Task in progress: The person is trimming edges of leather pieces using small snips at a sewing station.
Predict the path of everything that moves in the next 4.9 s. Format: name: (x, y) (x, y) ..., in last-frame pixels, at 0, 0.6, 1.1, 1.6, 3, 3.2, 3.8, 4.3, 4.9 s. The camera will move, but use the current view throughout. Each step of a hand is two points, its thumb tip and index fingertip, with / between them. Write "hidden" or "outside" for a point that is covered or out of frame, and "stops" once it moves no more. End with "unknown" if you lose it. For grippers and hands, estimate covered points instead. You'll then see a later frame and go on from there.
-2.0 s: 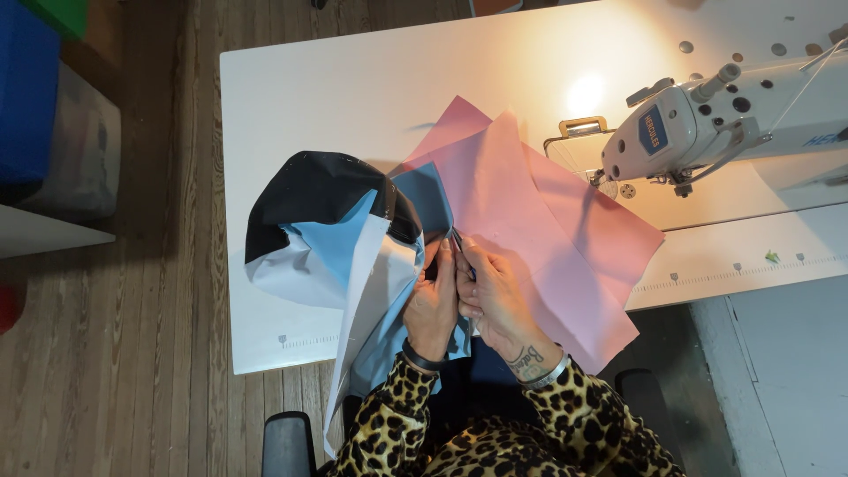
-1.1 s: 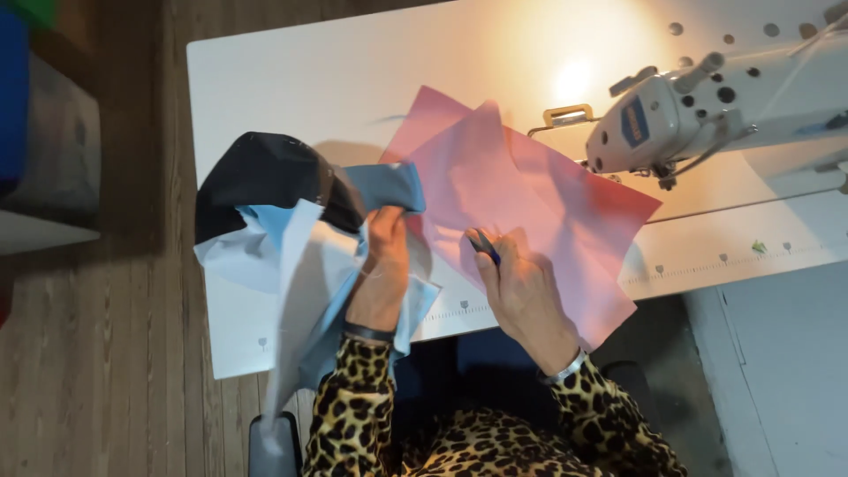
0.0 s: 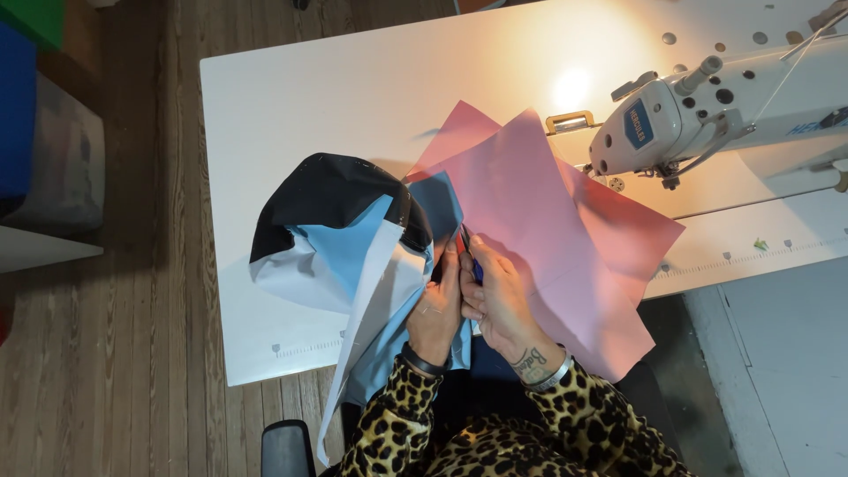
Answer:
small blue-handled snips: (472, 257) (477, 253) (477, 252) (476, 251) (500, 219) (493, 219) (468, 272) (473, 260) (477, 259)
black, blue and white leather piece: (358, 254) (364, 252) (361, 252) (363, 253) (330, 261) (309, 259) (350, 272) (355, 280) (362, 280)
light pink leather piece: (546, 241) (554, 238) (552, 237) (555, 237) (558, 252) (554, 250) (555, 259) (553, 261) (557, 255)
rectangular darker pink leather piece: (596, 219) (605, 216) (605, 216) (605, 216) (581, 200) (570, 196) (583, 201) (585, 207) (591, 208)
left hand: (454, 248)/(456, 239) (459, 251)/(457, 235) (459, 251)/(456, 236) (459, 254)/(458, 243) (454, 248)/(448, 242) (436, 248)/(431, 248) (446, 248)/(445, 243) (453, 251)/(454, 255) (460, 259)/(462, 265)
right hand: (477, 240)/(469, 267) (483, 236)/(477, 264) (483, 238)/(478, 267) (482, 234)/(477, 264) (502, 223)/(499, 242) (497, 222)/(495, 238) (469, 255)/(466, 279) (478, 246)/(473, 270) (484, 245)/(477, 270)

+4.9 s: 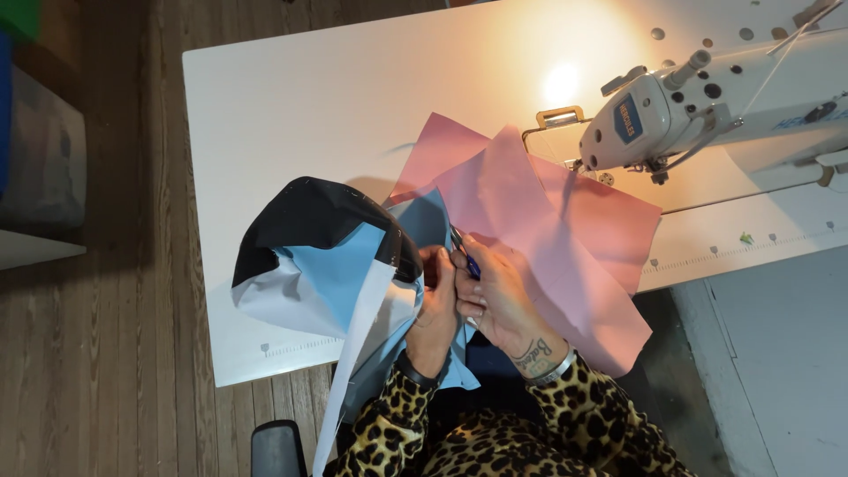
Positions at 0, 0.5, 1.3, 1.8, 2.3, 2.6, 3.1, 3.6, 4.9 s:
small blue-handled snips: (465, 254) (465, 257) (490, 214) (482, 226) (463, 271) (452, 252) (451, 253) (451, 250) (478, 225)
black, blue and white leather piece: (347, 278) (347, 277) (339, 278) (295, 254) (337, 267) (332, 266) (333, 272) (334, 271) (294, 272)
light pink leather piece: (546, 249) (546, 246) (545, 253) (545, 247) (538, 262) (535, 264) (533, 257) (534, 254) (547, 264)
rectangular darker pink leather piece: (579, 203) (579, 203) (572, 203) (571, 197) (588, 221) (587, 220) (587, 219) (590, 220) (566, 206)
left hand: (447, 255)/(449, 261) (447, 253)/(450, 257) (452, 258)/(447, 240) (389, 233)/(384, 242) (428, 282)/(431, 248) (434, 254)/(427, 234) (432, 246)/(443, 252) (441, 270)/(434, 242) (420, 245)/(409, 231)
right hand: (472, 240)/(465, 266) (469, 243)/(466, 269) (495, 218)/(485, 237) (483, 234)/(484, 235) (470, 252)/(462, 277) (458, 237)/(448, 265) (456, 238)/(450, 265) (458, 232)/(449, 260) (484, 225)/(478, 242)

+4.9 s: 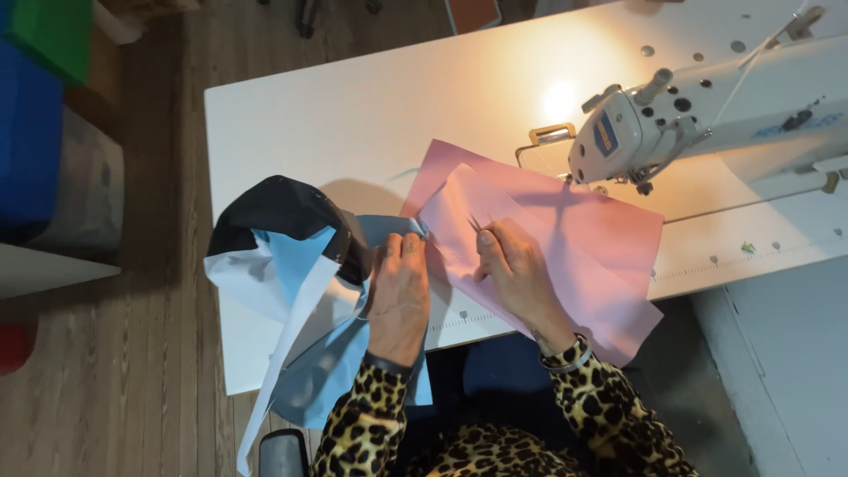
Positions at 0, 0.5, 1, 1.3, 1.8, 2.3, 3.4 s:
small blue-handled snips: (478, 231) (455, 263) (449, 263) (450, 261) (450, 263) (458, 261) (460, 266)
black, blue and white leather piece: (305, 276) (332, 273) (334, 275) (335, 273) (334, 276) (333, 277) (337, 283)
left hand: (423, 250)/(413, 237) (431, 246)/(431, 240) (432, 251)/(440, 251) (433, 251)/(438, 252) (429, 252)/(426, 242) (424, 251)/(425, 249) (425, 254)/(426, 250)
right hand: (484, 231)/(480, 248) (461, 250)/(454, 277) (457, 247)/(451, 275) (457, 247)/(454, 276) (457, 249)/(451, 277) (464, 247)/(462, 273) (465, 253)/(461, 278)

